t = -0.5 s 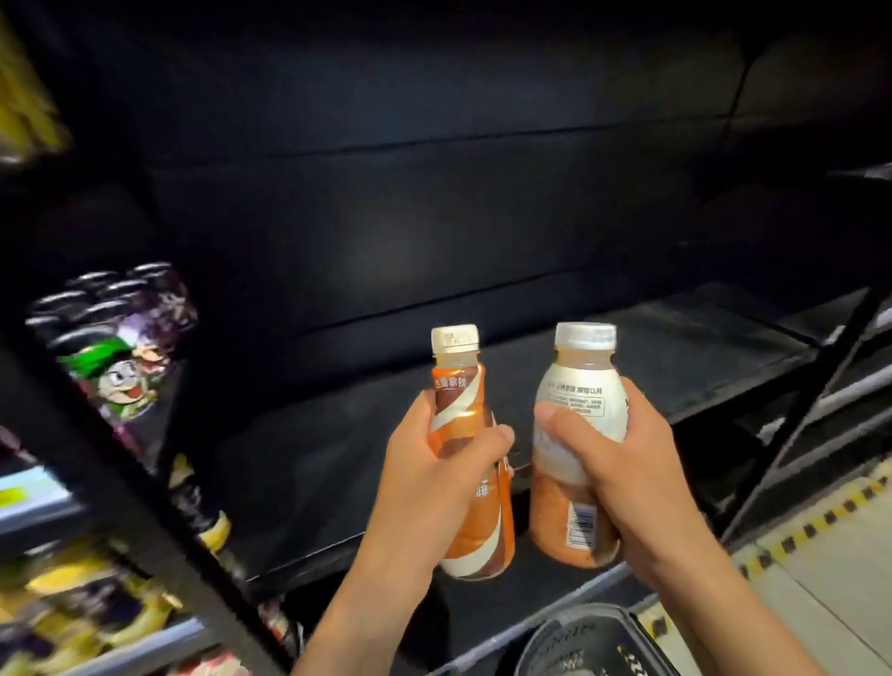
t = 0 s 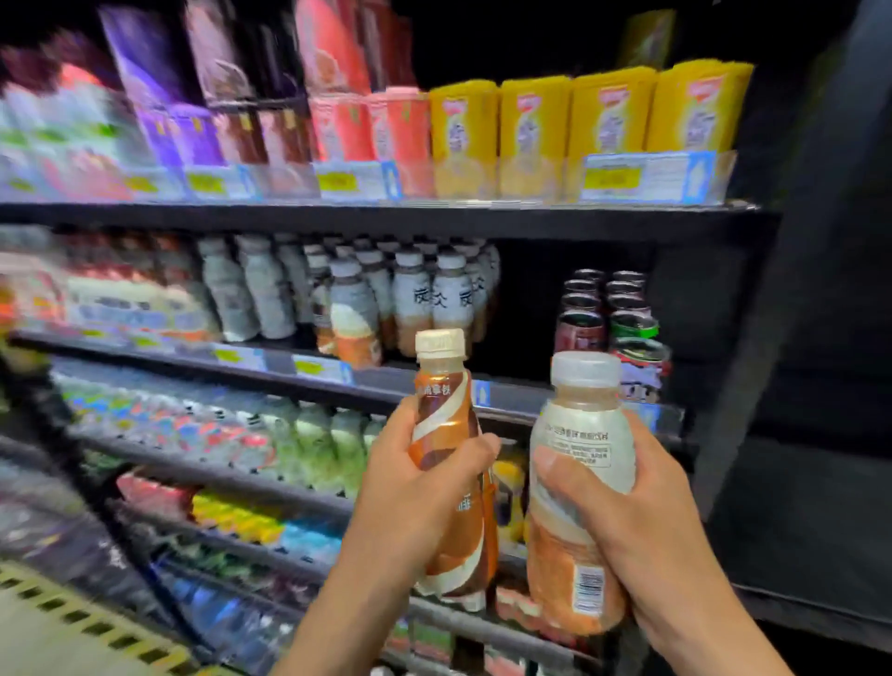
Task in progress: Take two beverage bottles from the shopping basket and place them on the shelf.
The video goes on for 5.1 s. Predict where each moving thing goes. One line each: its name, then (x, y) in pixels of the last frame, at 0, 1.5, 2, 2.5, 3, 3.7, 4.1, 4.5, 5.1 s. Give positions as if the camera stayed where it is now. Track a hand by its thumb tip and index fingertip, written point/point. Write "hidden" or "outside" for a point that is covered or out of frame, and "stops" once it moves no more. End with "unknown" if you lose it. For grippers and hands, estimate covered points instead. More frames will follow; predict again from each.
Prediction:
brown Nescafe coffee bottle: (450, 474) (296, 294) stops
white and orange Tanbing latte bottle: (580, 495) (373, 303) (357, 305) (363, 307) (390, 316) (429, 320) stops
white and orange Tanbing latte bottle: (354, 316) (354, 316) (354, 316) (354, 316) (357, 312) (399, 317) stops
left hand: (506, 438)/(482, 408) (308, 291)/(296, 276) (318, 299)/(307, 289) (291, 312)/(277, 286) (355, 331)/(328, 328) (404, 332)/(374, 330) (404, 335)/(369, 329) stops
right hand: (537, 463)/(551, 425) (362, 302)/(384, 301) (349, 303)/(374, 304) (364, 323)/(411, 288) (386, 337)/(418, 300) (421, 343)/(462, 301) stops

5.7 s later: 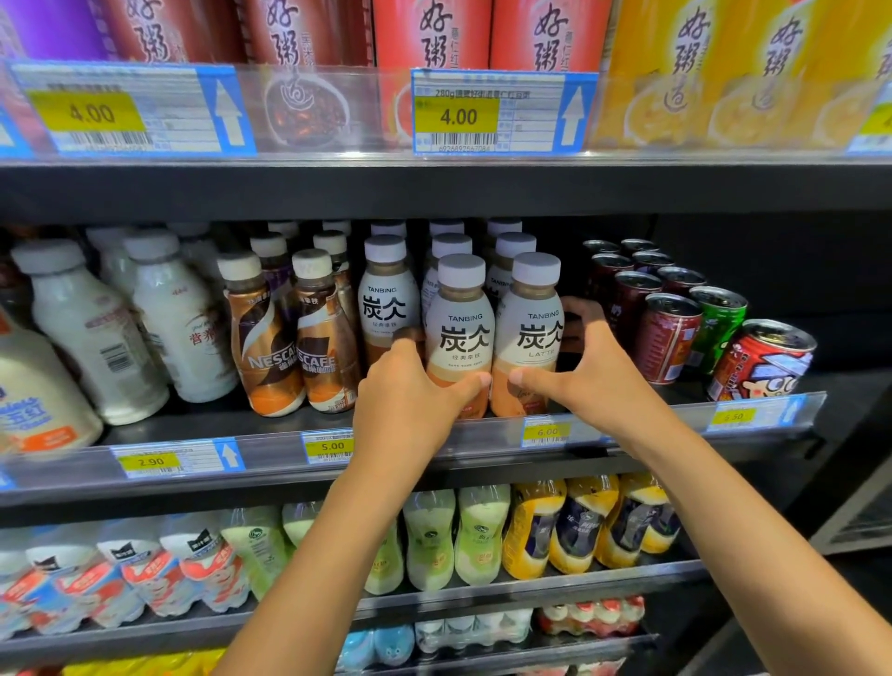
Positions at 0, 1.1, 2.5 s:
left hand: (492, 368)/(425, 367) (282, 355)/(257, 330) (282, 384)/(272, 323)
right hand: (509, 375)/(551, 301) (292, 345)/(352, 331) (319, 370)/(359, 376)

